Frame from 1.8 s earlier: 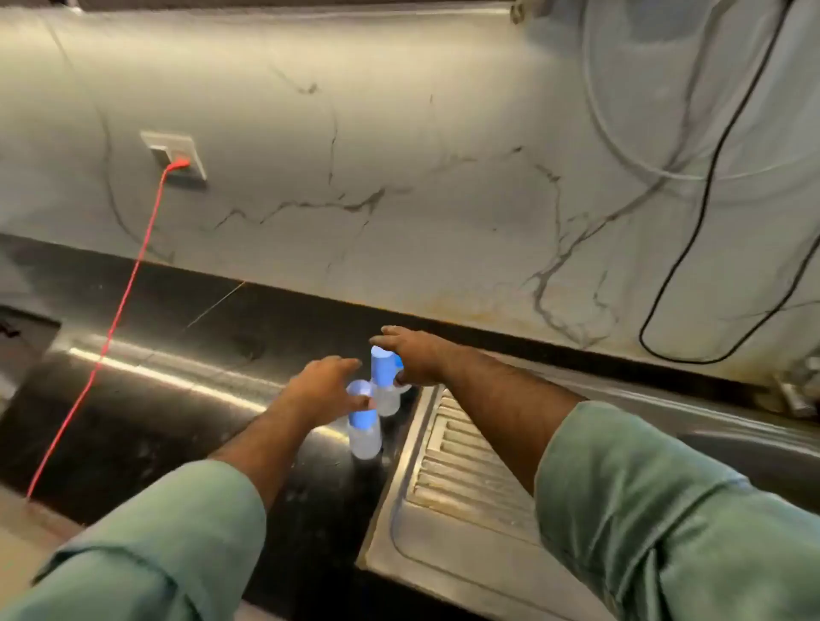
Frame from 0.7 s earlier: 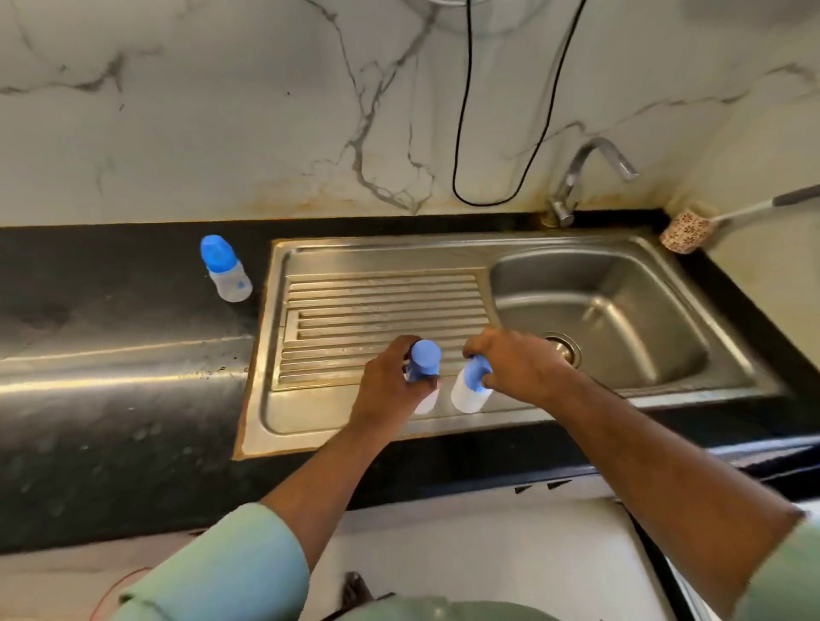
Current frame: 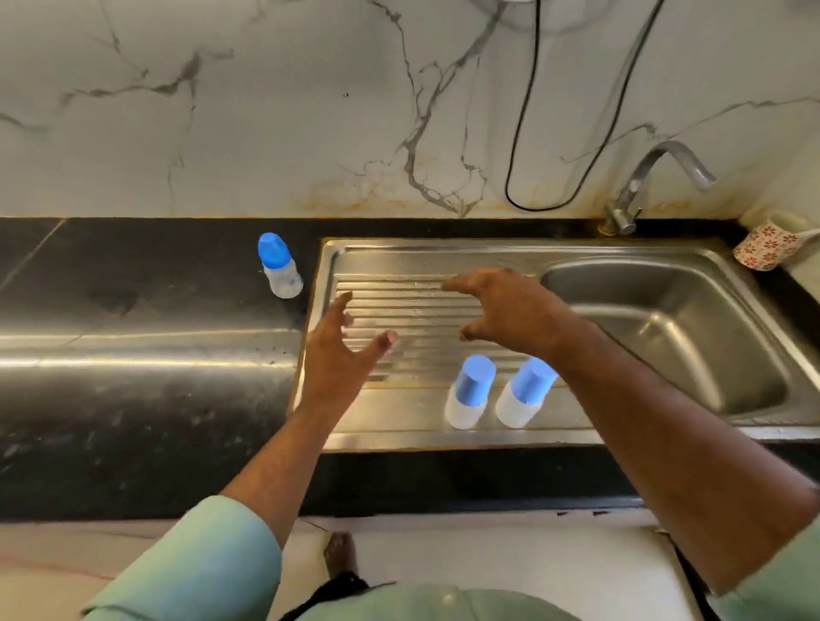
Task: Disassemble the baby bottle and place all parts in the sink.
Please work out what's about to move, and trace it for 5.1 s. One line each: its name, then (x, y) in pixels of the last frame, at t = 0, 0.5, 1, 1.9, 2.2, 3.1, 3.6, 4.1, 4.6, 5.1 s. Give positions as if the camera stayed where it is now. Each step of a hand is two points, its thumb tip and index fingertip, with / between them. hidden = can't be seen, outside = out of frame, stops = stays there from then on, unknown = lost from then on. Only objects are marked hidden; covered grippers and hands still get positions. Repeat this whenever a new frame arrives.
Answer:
short clear baby bottle body: (283, 278) (283, 278) (336, 224) (693, 306) (656, 334) (656, 355) (706, 343) (752, 362) (720, 358) (735, 345)
bright blue domed bottle cap: (273, 250) (273, 250) (342, 180) (810, 242) (749, 314) (713, 375) (754, 365) (815, 350) stops
bright blue screw ring: hidden hidden hidden (715, 282) (666, 315) (676, 340) (733, 325) (785, 335) (739, 325) (789, 314)
clear silicone nipple: hidden hidden hidden (719, 263) (664, 306) (678, 332) hidden hidden hidden (802, 303)
left hand: (394, 332)/(357, 295) (288, 277)/(251, 247) (364, 231)/(339, 198) (735, 318)/(706, 269) (689, 337)/(659, 307) (696, 357)/(667, 327) (767, 338)/(714, 320) (810, 321)/(778, 349) (724, 313)/(722, 342) (780, 290)/(771, 339)
right hand: (460, 335)/(440, 278) (266, 269)/(274, 231) (310, 187)/(335, 153) outside/(797, 228) (732, 302)/(740, 307) (693, 360)/(690, 353) (718, 297)/(742, 325) (753, 302)/(778, 330) (735, 312)/(764, 332) (816, 294)/(756, 286)

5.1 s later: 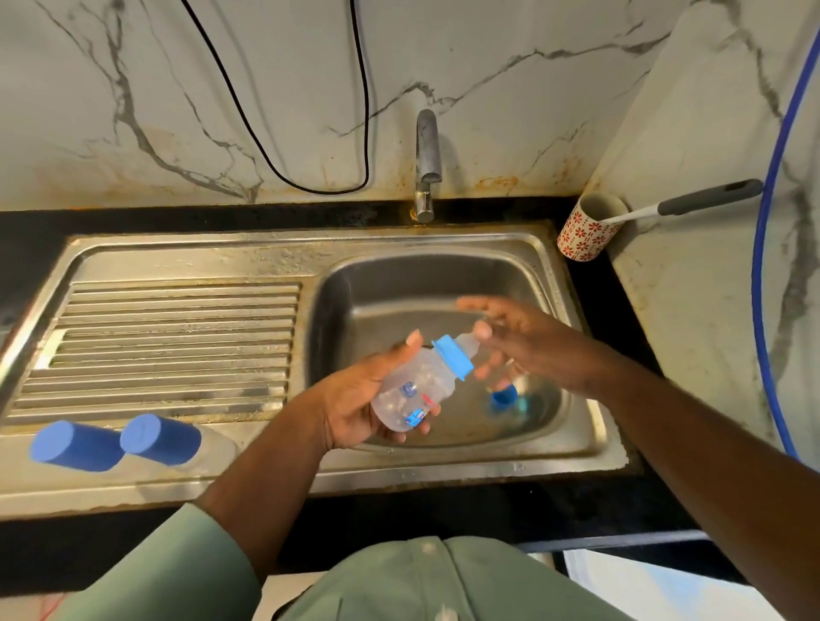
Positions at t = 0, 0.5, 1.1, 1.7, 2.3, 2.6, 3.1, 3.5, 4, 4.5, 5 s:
short clear baby bottle body: (413, 391) (431, 387) (431, 412) hidden hidden hidden hidden hidden hidden hidden hidden
bright blue screw ring: (452, 357) (477, 344) (488, 376) (470, 380) (471, 382) (461, 385) (469, 381) (502, 364) (480, 416) stops
clear silicone nipple: (469, 343) (490, 362) (506, 378) (490, 379) (489, 380) (475, 382) (457, 384) (444, 386) hidden hidden hidden
left hand: (424, 332)/(448, 384) (452, 389)/(440, 349) (422, 425)/(430, 392) (437, 404)/(426, 362) (486, 397)/(478, 369) (460, 370)/(471, 373) (459, 354)/(480, 379) (456, 389)/(446, 367) (447, 414)/(446, 406) (441, 390)/(438, 363) (281, 446)/(285, 432)
right hand: (464, 338)/(446, 314) (471, 358)/(458, 327) (481, 394)/(485, 356) (479, 394)/(479, 364) (482, 382)/(486, 372) (473, 403)/(472, 400) (473, 388)/(472, 346) (490, 382)/(486, 342) (492, 411)/(480, 407) (480, 408)/(459, 388) (300, 425)/(300, 393)

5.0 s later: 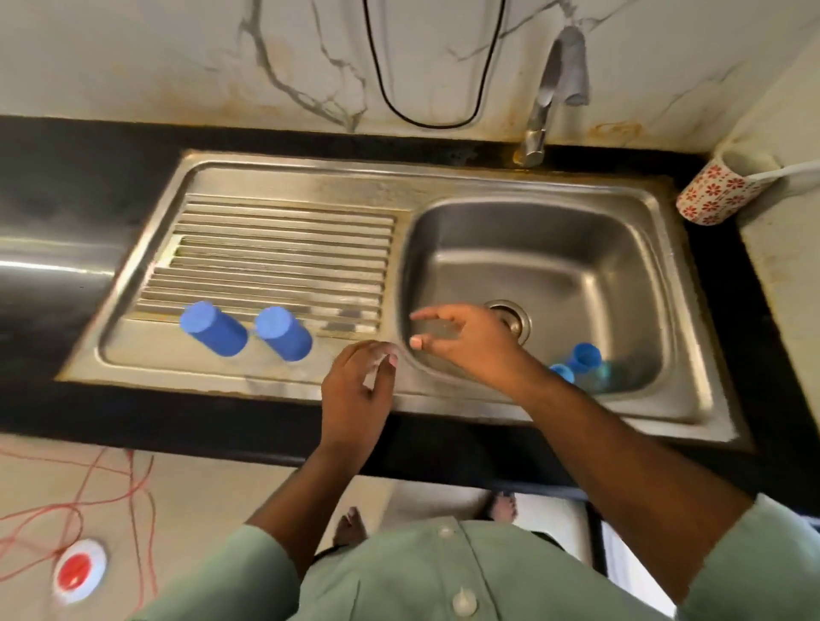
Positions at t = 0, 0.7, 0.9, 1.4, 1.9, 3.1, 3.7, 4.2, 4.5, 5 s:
tall clear baby bottle body: (321, 357) (325, 360) (380, 353) (421, 293) (402, 296) (477, 295) (457, 253) (457, 264) (457, 268) (456, 275)
periwinkle flat-topped bottle cap: (283, 333) (328, 323) (390, 291) (455, 316) hidden hidden (450, 334) stops
periwinkle screw ring: hidden hidden (371, 333) (429, 268) (407, 269) (525, 242) (532, 198) (516, 277) (515, 275) (512, 270)
clear silicone nipple: hidden hidden (371, 329) (431, 262) (409, 264) hidden hidden (535, 281) (534, 279) (533, 273)
left hand: (385, 360)/(390, 347) (344, 370)/(313, 317) (389, 357)/(372, 314) (448, 295)/(427, 250) (422, 292)/(398, 254) (502, 249)/(536, 295) (465, 212)/(491, 253) (454, 275)/(468, 252) (458, 288)/(472, 246) (524, 280)/(525, 256)
right hand: (410, 341)/(408, 313) (299, 339)/(315, 301) (390, 279)/(389, 275) (457, 315)/(454, 309) (442, 345)/(437, 327) (507, 221)/(482, 181) (533, 215)/(512, 183) (509, 292)/(512, 262) (506, 287)/(518, 265) (522, 293)/(524, 268)

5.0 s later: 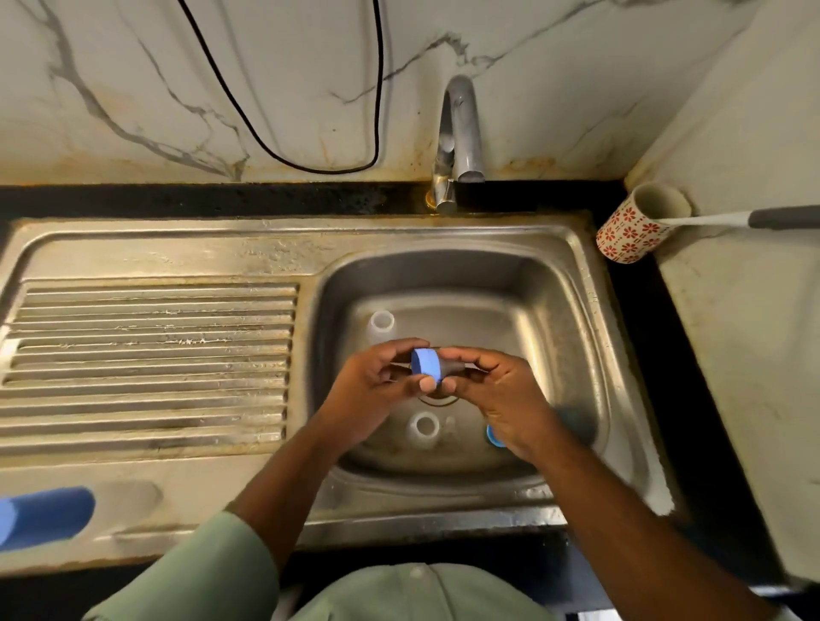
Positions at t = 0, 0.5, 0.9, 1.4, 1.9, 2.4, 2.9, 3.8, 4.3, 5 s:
periwinkle screw ring: (425, 366) (426, 406) (424, 410) (414, 379) (411, 353) (416, 346) (388, 380) (316, 442) (225, 520) hidden
clear silicone nipple: (450, 368) (447, 402) hidden hidden hidden (389, 349) hidden hidden hidden hidden
tall clear baby bottle body: (126, 506) (126, 506) (126, 506) (126, 506) (126, 506) (126, 506) (126, 506) (116, 502) (110, 499) (426, 383)
periwinkle flat-topped bottle cap: (44, 517) (44, 517) (44, 517) (44, 517) (44, 517) (44, 517) (44, 517) (44, 517) (55, 494) (505, 339)
left hand: (438, 384)/(437, 352) (430, 408)/(439, 378) (412, 380)/(441, 398) (402, 365)/(427, 371) (405, 349)/(409, 361) (382, 349)/(386, 349) (352, 357)/(357, 356) (218, 524)/(218, 497) (126, 507)/(85, 463) (457, 391)/(447, 354)
right hand: (442, 388)/(441, 356) (437, 399)/(447, 394) (449, 402)/(435, 390) (421, 396)/(414, 349) (406, 376)/(411, 337) (413, 363)/(419, 334) (398, 386)/(389, 369) (195, 499)/(183, 474) (12, 556)/(23, 486) (491, 351)/(509, 333)

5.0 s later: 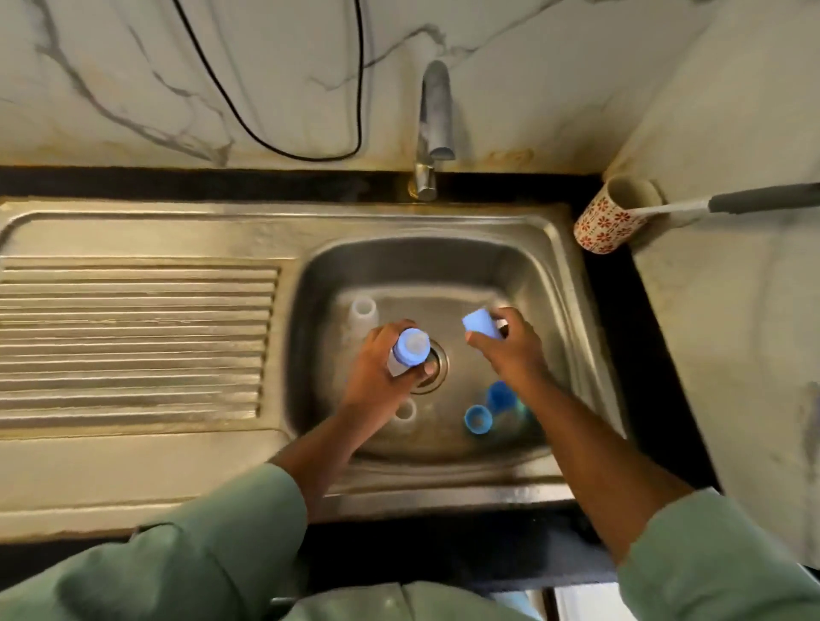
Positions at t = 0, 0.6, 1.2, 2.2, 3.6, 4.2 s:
tall clear baby bottle body: (401, 361) (402, 356) (414, 359) (401, 346) (451, 303) (451, 303)
periwinkle flat-topped bottle cap: (482, 324) hidden hidden (490, 350) stops
periwinkle screw ring: (411, 347) (413, 341) hidden (484, 273) (428, 355) (453, 361)
clear silicone nipple: (415, 341) (426, 322) hidden (510, 268) (448, 355) (431, 342)
left hand: (431, 369)/(421, 331) (440, 359)/(415, 321) (450, 381)/(420, 342) (422, 324)/(425, 308) (437, 353)/(442, 347) (457, 354)/(464, 359)
right hand: (468, 335)/(486, 318) (466, 347)/(476, 310) (421, 309)/(440, 348) (478, 297)/(477, 247) (443, 361)/(446, 348) (444, 366)/(433, 326)

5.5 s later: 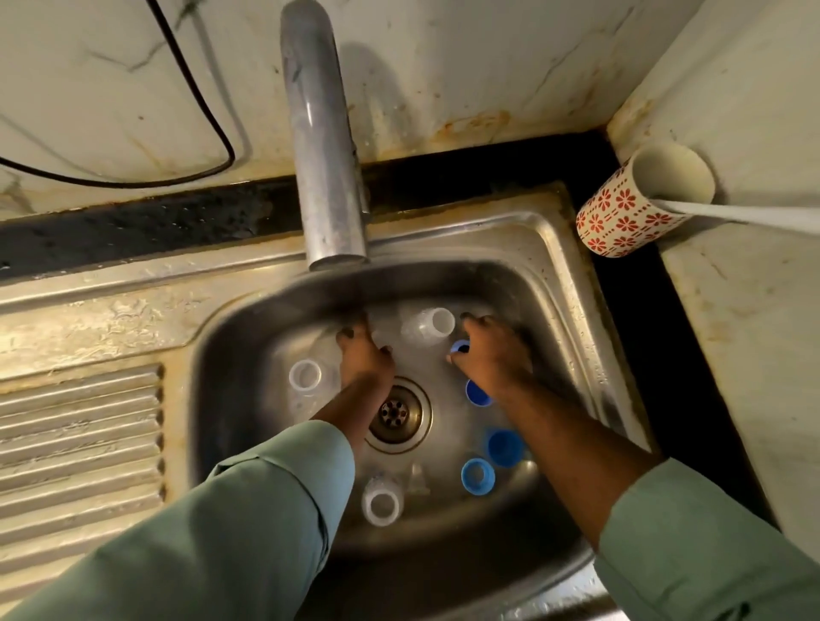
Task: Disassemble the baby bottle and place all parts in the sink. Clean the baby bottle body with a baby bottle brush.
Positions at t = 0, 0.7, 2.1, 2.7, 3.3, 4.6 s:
tall clear baby bottle body: (429, 327) (429, 327) (429, 327) (416, 325) (351, 365) (91, 464)
white bottle brush with grey handle: (756, 216) (756, 216) (755, 196) (547, 371) (593, 456) (417, 439)
left hand: (384, 346)/(364, 310) (413, 364)/(392, 306) (430, 347)/(416, 314) (415, 301)/(420, 309) (343, 346)/(360, 351) (85, 461)/(76, 421)
right hand: (451, 350)/(465, 324) (436, 363)/(452, 303) outside (580, 413)/(577, 392) (677, 586)/(643, 530) (434, 592)/(405, 503)

